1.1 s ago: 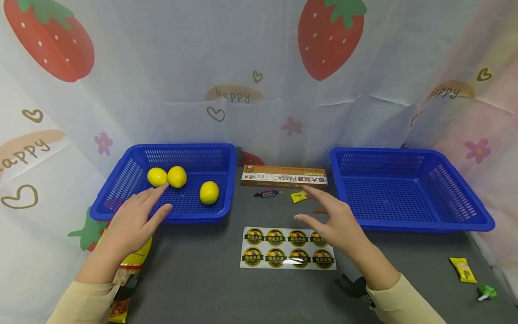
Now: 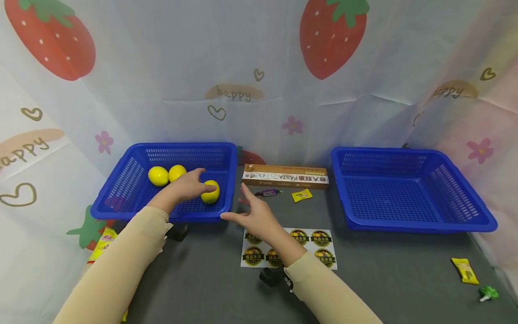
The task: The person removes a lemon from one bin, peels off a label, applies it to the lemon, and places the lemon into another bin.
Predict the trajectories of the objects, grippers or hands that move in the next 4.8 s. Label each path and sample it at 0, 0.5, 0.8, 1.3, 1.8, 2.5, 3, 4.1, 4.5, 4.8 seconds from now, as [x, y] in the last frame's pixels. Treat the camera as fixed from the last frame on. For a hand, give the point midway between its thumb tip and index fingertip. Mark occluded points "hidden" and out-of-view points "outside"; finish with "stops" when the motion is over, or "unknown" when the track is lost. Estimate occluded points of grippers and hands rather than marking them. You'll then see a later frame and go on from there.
yellow lemon: [210, 192] [210, 192] [210, 191] [210, 192] [203, 190] [211, 183] [244, 198] [288, 209] stops
left hand: [211, 177] [218, 182] [215, 185] [214, 187] [209, 184] [213, 176] [241, 190] [277, 200] stops
right hand: [231, 194] [227, 196] [227, 195] [227, 195] [227, 196] [237, 189] [255, 188] [290, 201] stops

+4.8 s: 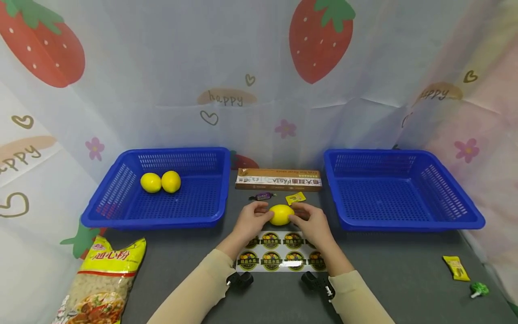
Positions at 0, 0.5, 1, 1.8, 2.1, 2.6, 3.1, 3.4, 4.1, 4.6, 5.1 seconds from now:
white sheet of round labels: [282, 251] [282, 251] [282, 251] [282, 251] [282, 251] [283, 250] [286, 258] [286, 261] stops
round black and gold label: [252, 242] [252, 242] [252, 242] [252, 242] [252, 242] [252, 242] [253, 240] [257, 234] [257, 233] stops
left hand: [268, 204] [270, 207] [269, 206] [246, 222] [245, 223] [247, 234] [253, 231] [253, 226] [263, 230] stops
right hand: [284, 206] [282, 206] [283, 205] [285, 214] [278, 225] [273, 232] [267, 236] [275, 243] [273, 242] [276, 242] [278, 242]

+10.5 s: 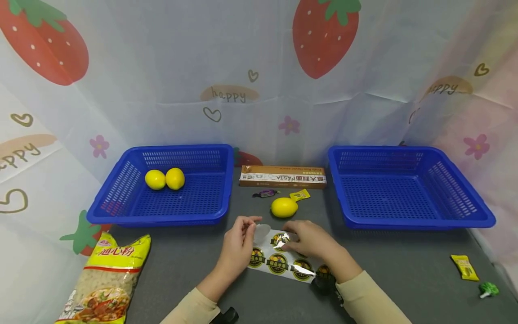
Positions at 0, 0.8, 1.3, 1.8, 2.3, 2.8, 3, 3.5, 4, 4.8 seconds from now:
yellow lemon: [284, 208] [284, 208] [283, 207] [285, 210] [287, 209] [286, 216] [285, 219] stops
round black and gold label: [259, 231] [257, 229] [261, 232] [261, 236] [261, 231] [261, 224] [264, 224] [267, 224] stops
left hand: [253, 221] [254, 217] [259, 222] [254, 220] [259, 220] [258, 216] [259, 218] [261, 218] stops
right hand: [277, 234] [281, 217] [279, 202] [280, 205] [281, 201] [282, 209] [281, 211] [279, 212] stops

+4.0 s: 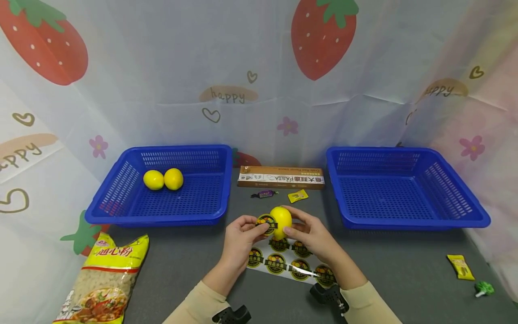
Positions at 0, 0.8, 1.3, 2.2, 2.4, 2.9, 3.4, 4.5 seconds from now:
round black and gold label: [266, 224] [268, 223] [270, 226] [273, 228] [274, 229] [276, 228] stops

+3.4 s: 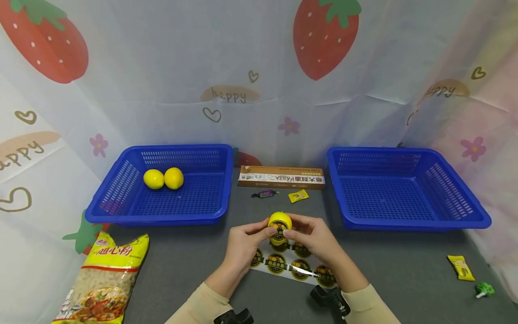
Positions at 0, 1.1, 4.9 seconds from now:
yellow lemon: [280, 227] [280, 225] [416, 191]
round black and gold label: [278, 229] [279, 227] [414, 191]

